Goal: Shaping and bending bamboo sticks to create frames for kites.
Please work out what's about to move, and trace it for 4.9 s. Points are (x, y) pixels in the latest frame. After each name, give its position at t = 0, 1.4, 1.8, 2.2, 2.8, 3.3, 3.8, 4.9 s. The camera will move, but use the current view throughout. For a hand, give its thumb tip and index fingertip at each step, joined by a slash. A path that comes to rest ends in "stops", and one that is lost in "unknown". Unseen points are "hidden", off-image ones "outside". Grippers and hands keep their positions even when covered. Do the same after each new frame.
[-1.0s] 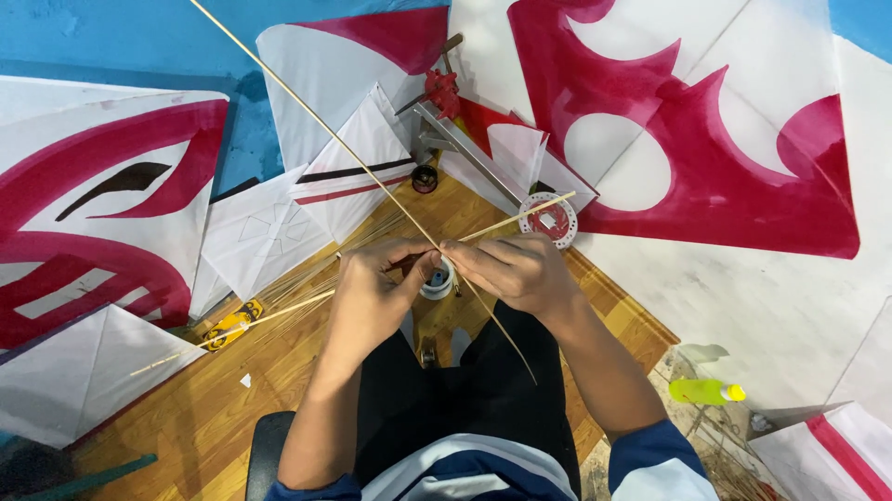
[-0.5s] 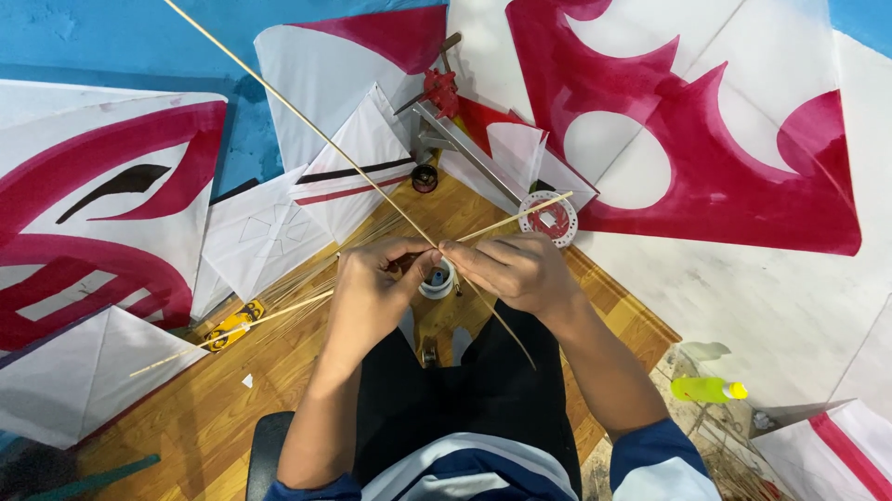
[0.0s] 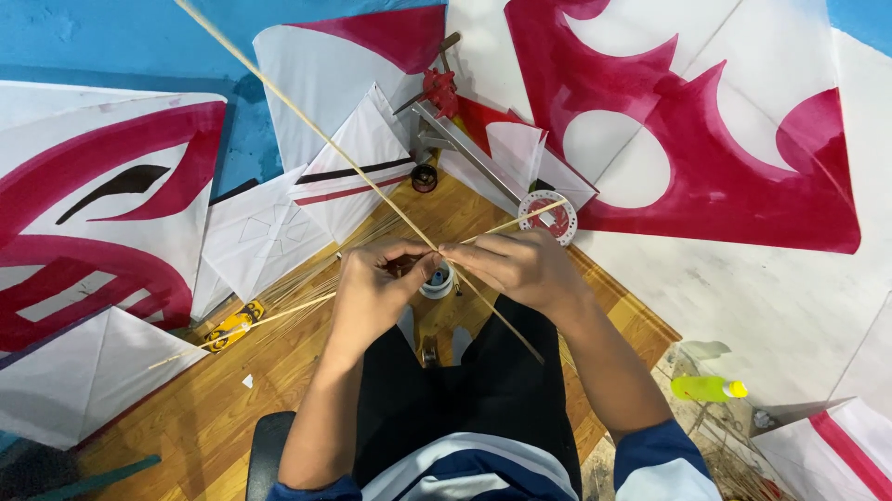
crossed bamboo stick kite frame: (438, 250) (444, 273) (417, 234) (398, 216) (430, 268) (459, 298) (425, 268) (389, 236)
thin binding thread: (452, 273) hidden hidden (431, 261) (468, 226) hidden hidden (459, 247)
left hand: (437, 257)/(442, 252) (441, 281)/(441, 271) (429, 237)/(422, 230) (395, 225)/(396, 220) (425, 275)/(430, 266) (451, 302)/(457, 296) (429, 272)/(425, 266) (380, 244)/(383, 240)
right hand: (461, 252)/(440, 248) (448, 222)/(444, 219) (455, 285)/(452, 282) (473, 310)/(459, 305) (511, 183)/(508, 183) (449, 215)/(442, 213) (467, 270)/(465, 273) (555, 262)/(536, 261)

